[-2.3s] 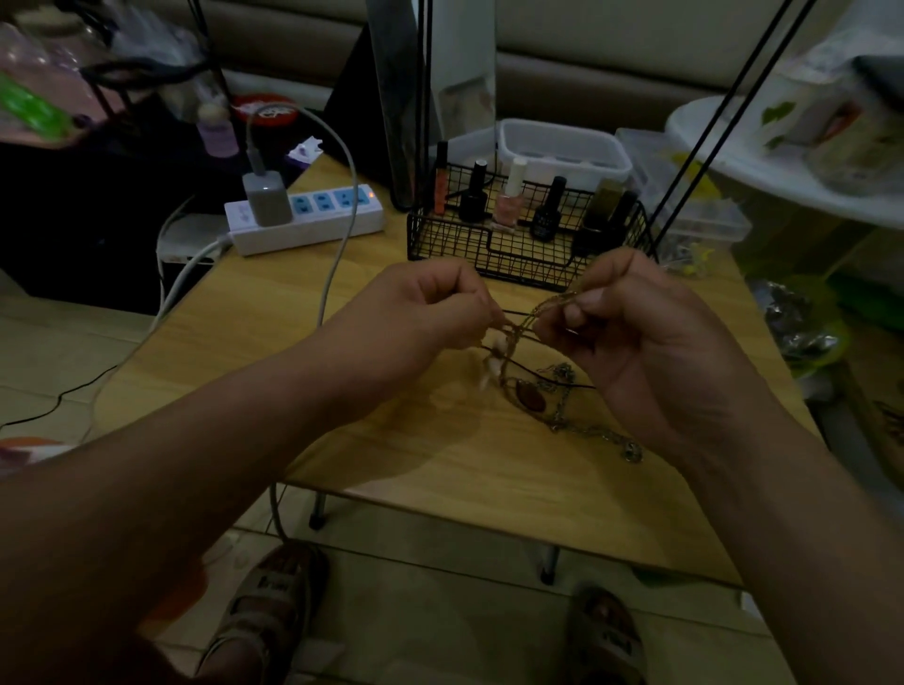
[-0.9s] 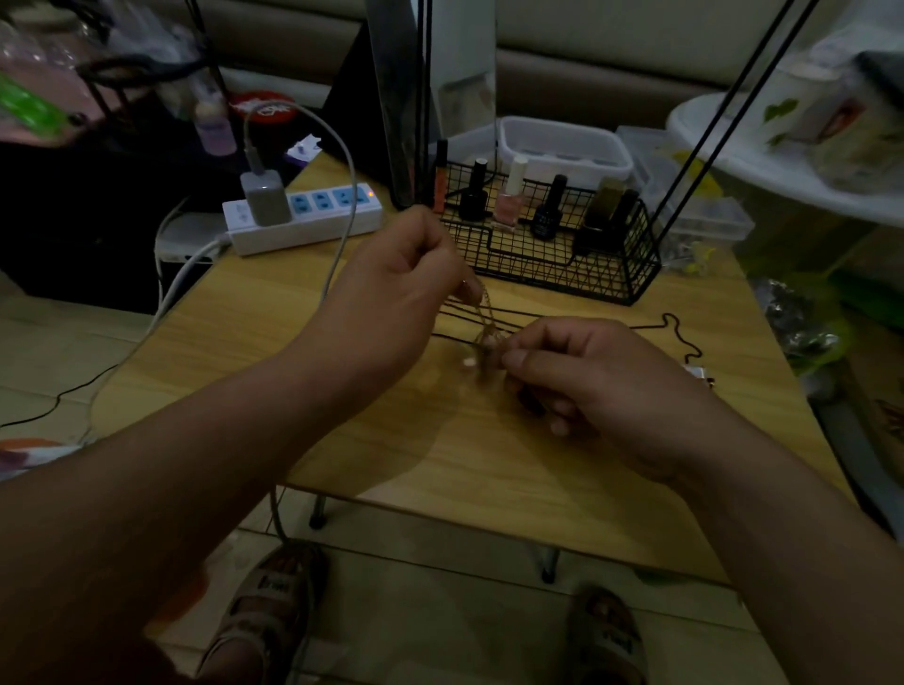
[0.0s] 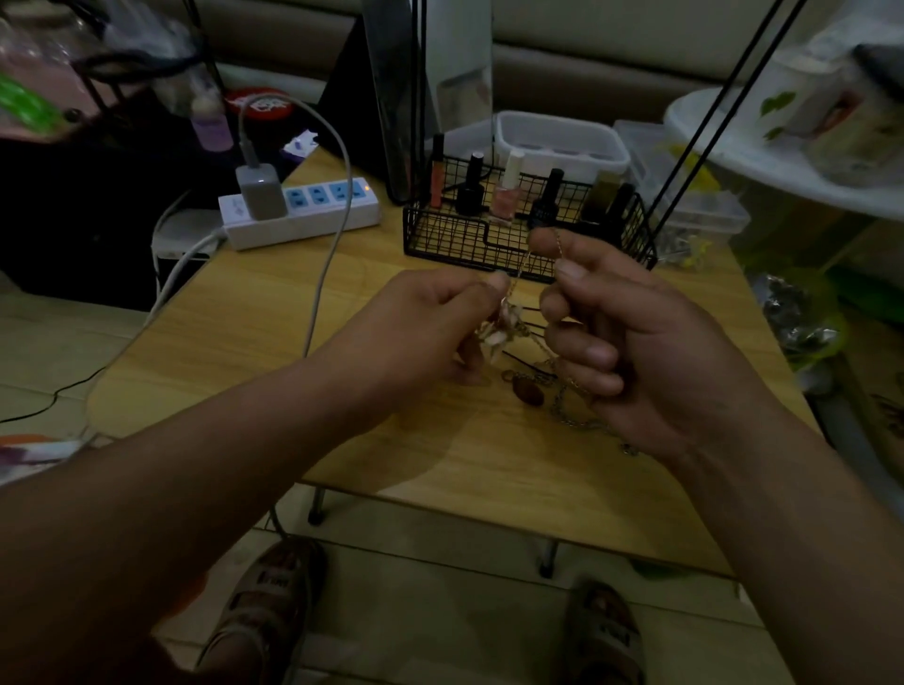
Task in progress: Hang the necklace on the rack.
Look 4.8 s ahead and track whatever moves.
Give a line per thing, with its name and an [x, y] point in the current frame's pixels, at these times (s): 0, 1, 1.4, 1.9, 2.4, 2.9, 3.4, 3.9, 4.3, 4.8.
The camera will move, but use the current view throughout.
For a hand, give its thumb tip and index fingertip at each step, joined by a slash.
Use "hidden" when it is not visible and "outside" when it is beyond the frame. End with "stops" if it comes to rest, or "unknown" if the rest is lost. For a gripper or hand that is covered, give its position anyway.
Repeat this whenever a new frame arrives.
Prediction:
gold chain necklace with white starfish pendant: [506, 325] [491, 296] [502, 294] [528, 291] [511, 299] [489, 254] [479, 227] [499, 359] [526, 358] [482, 387]
left hand: [498, 283]/[513, 324] [484, 314]/[518, 315] [489, 310]/[499, 323] [487, 312]/[490, 326] [475, 308]/[495, 311] [427, 174]/[403, 231] [411, 129]/[404, 182] [497, 277]/[481, 300] [504, 391]/[486, 403] [529, 321]/[551, 314]
right hand: [553, 277]/[526, 242] [661, 213]/[632, 224] [682, 217]/[642, 209] [723, 199]/[692, 187] [682, 215]/[654, 209] [616, 298]/[619, 330] [581, 320]/[591, 344] [643, 352]/[606, 325] [643, 310]/[623, 291] [593, 296]/[574, 266]

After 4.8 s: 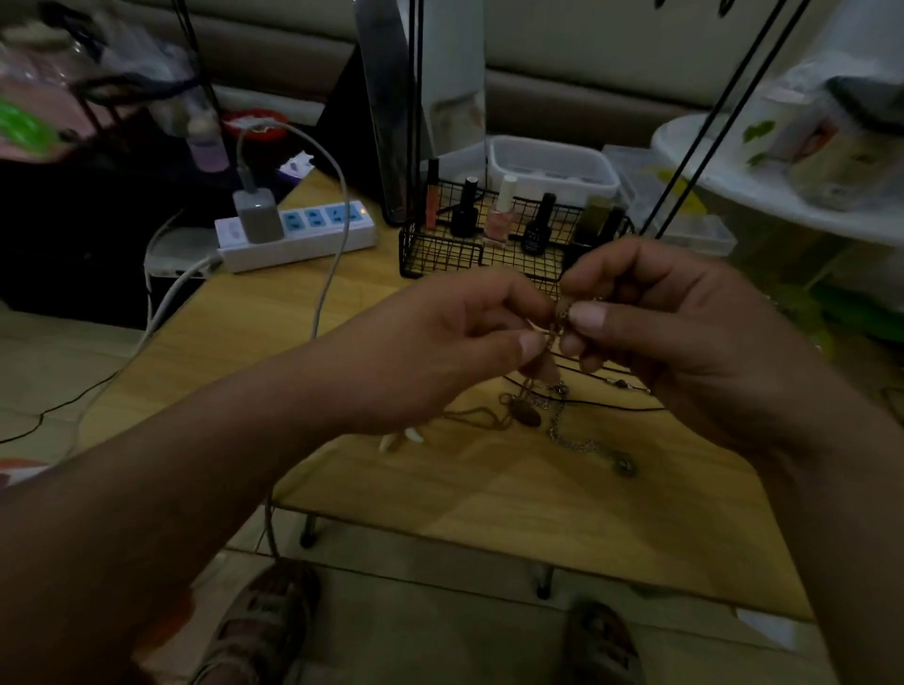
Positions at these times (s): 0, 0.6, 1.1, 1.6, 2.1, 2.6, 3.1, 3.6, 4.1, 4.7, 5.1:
gold chain necklace with white starfish pendant: [480, 414] [476, 416] [479, 419] [510, 433] [507, 434] [476, 421] [473, 398] [465, 407] [459, 413] [458, 412] [446, 409]
left hand: [526, 348]/[547, 341] [523, 366]/[532, 345] [530, 361]/[546, 377] [551, 374]/[553, 390] [554, 387]/[553, 398] [538, 354]/[543, 369] [533, 367]/[532, 340] [527, 365]/[528, 363] [529, 355]/[532, 353] [538, 359]/[536, 354] [541, 348]/[538, 349]
right hand: [589, 325]/[569, 295] [582, 315]/[561, 313] [559, 310]/[550, 310] [573, 367]/[576, 368] [561, 386]/[571, 385] [563, 363]/[561, 367] [564, 342]/[563, 353] [544, 372]/[558, 352] [554, 365]/[563, 354] [554, 361]/[557, 352] [557, 355]/[554, 348]

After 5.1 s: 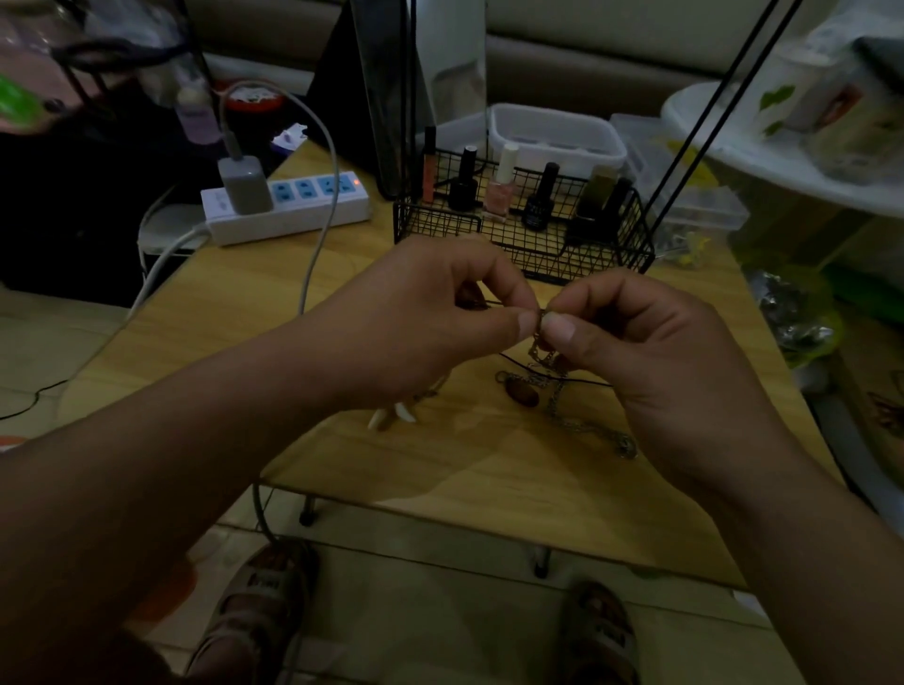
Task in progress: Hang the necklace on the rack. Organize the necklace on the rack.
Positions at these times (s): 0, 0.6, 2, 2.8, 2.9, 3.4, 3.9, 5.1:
gold chain necklace with white starfish pendant: [438, 386] [425, 408] [439, 381] [440, 393] [440, 395] [436, 397] [441, 392] [461, 385]
left hand: [538, 322]/[535, 322] [527, 331]/[526, 332] [501, 323]/[510, 325] [510, 335]/[511, 346] [509, 333]/[510, 344] [523, 325]/[515, 342] [508, 313]/[513, 324] [493, 311]/[478, 304]
right hand: [555, 329]/[552, 322] [537, 342]/[544, 334] [537, 332]/[542, 327] [536, 347]/[537, 351] [532, 344]/[532, 348] [544, 329]/[540, 333] [541, 321]/[542, 324] [529, 313]/[518, 321]

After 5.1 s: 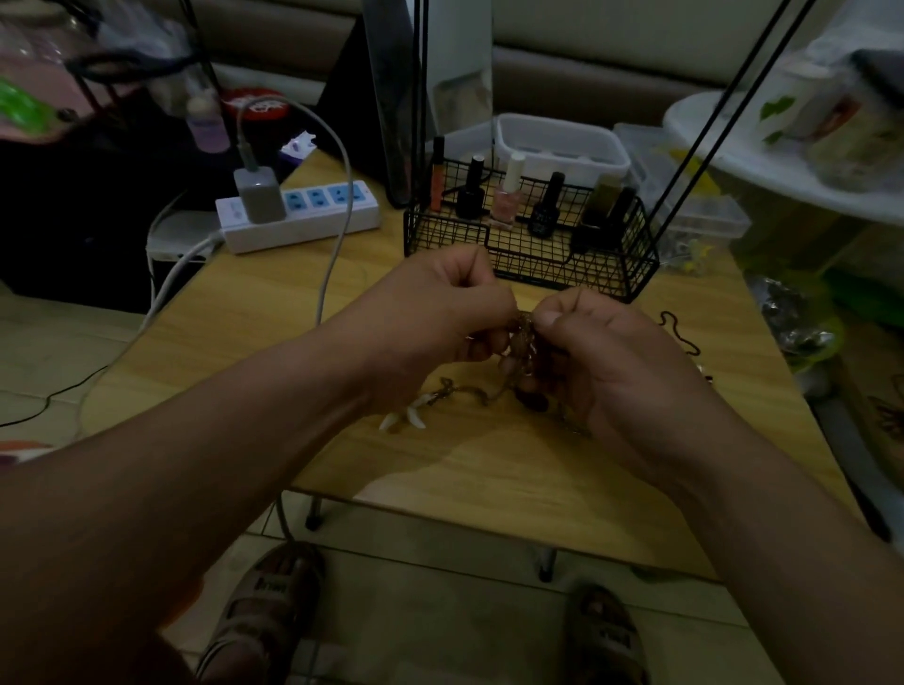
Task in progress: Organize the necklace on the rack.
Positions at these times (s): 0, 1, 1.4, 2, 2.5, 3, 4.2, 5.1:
gold chain necklace with white starfish pendant: [473, 390] [461, 388] [463, 393] [458, 400] [475, 396] [459, 392] [655, 393] [725, 516]
left hand: [504, 318]/[490, 311] [488, 311]/[520, 288] [501, 338]/[509, 346] [497, 320]/[495, 332] [495, 328]/[500, 342] [497, 286]/[489, 299] [518, 339]/[517, 378] [498, 443]/[537, 420]
right hand: [539, 320]/[529, 328] [535, 321]/[515, 339] [541, 323]/[523, 338] [536, 333]/[521, 348] [525, 327]/[517, 313] [521, 329]/[502, 317] [874, 162]/[805, 166] [780, 307]/[746, 328]

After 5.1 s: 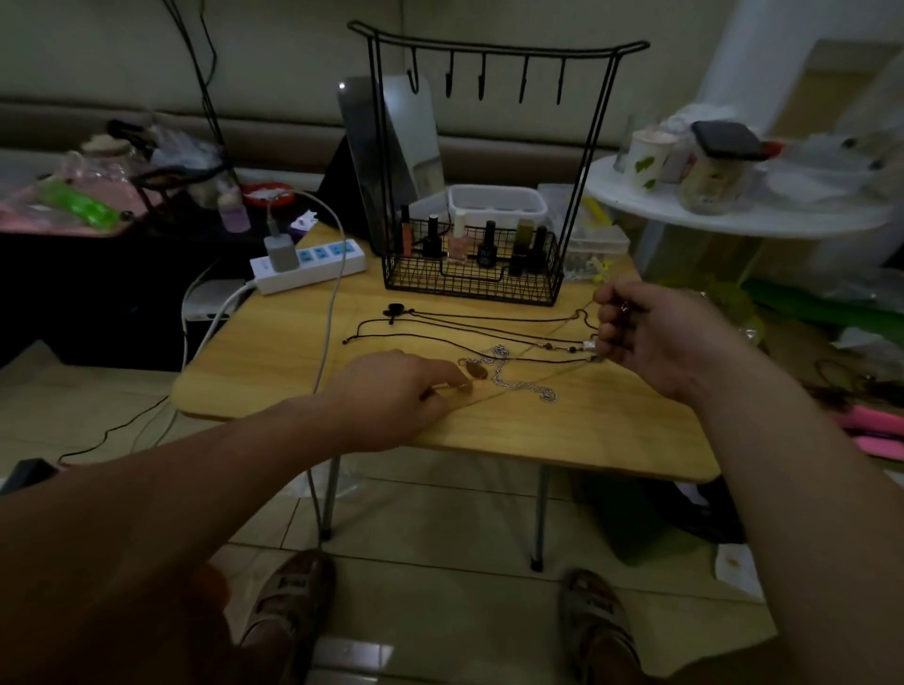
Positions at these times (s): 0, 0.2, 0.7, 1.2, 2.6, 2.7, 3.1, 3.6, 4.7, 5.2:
gold chain necklace with white starfish pendant: [525, 360] [519, 352] [505, 394] [493, 393] [481, 394] stops
silver chain necklace with brown oval pendant: [501, 377] [501, 377] [501, 377] [501, 377] [498, 372] [499, 371] [510, 357] [504, 322] [493, 291] [487, 288]
left hand: [448, 390]/[475, 377] [434, 359]/[439, 362] [423, 386]/[409, 383] [397, 374]/[412, 369] [459, 351]/[473, 338] [451, 329]/[466, 323] [481, 345]/[503, 324] [481, 328]/[486, 337] [447, 284]/[441, 288] [442, 263]/[448, 275]
right hand: [613, 284]/[593, 299] [612, 290]/[597, 305] [617, 400]/[616, 407] [617, 417]/[622, 408] [518, 384]/[525, 378] [518, 382]/[526, 386] [521, 328]/[518, 337] [555, 268]/[554, 263] [581, 220]/[574, 202] [585, 224]/[566, 211]

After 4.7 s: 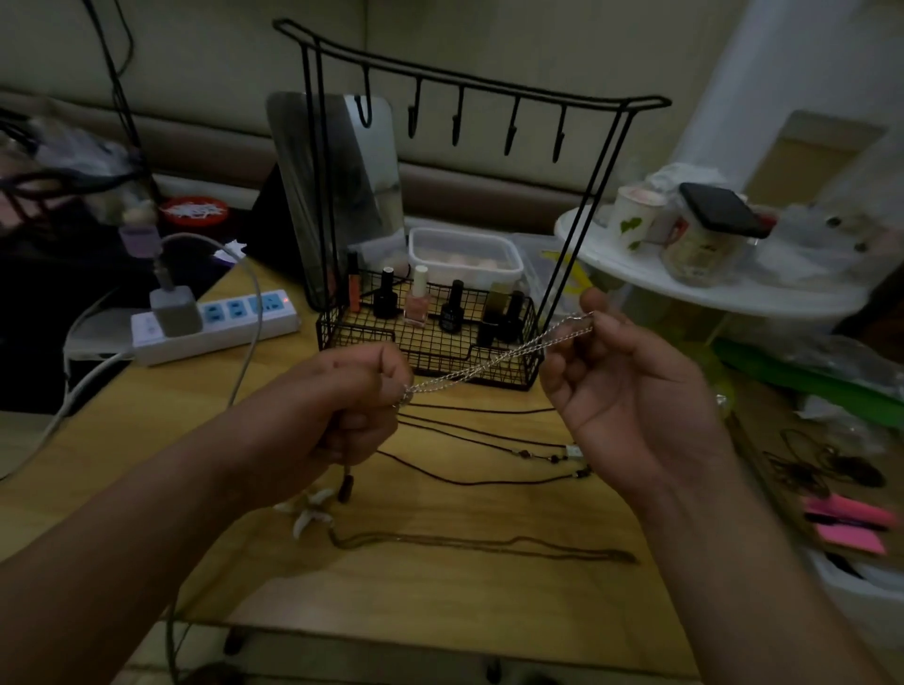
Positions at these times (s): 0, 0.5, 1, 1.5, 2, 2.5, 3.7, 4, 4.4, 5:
silver chain necklace with brown oval pendant: [459, 374] [436, 374] [414, 393] [454, 365] [464, 384] [435, 390] [428, 392] [438, 408] [426, 402] [428, 392]
left hand: [397, 400]/[389, 402] [392, 368]/[399, 386] [408, 377]/[429, 348] [401, 383]/[444, 346] [408, 405]/[446, 360] [426, 384]/[427, 381] [432, 387]/[436, 352] [437, 397]/[439, 356] [425, 388]/[423, 389] [430, 391]/[420, 368]
right hand: [584, 322]/[576, 295] [588, 324]/[562, 303] [440, 367]/[430, 371] [530, 319]/[506, 341] [491, 351]/[466, 335] [448, 370]/[446, 368] [452, 366]/[439, 366] [448, 375]/[442, 384] [449, 370]/[443, 377] [455, 366]/[439, 353]

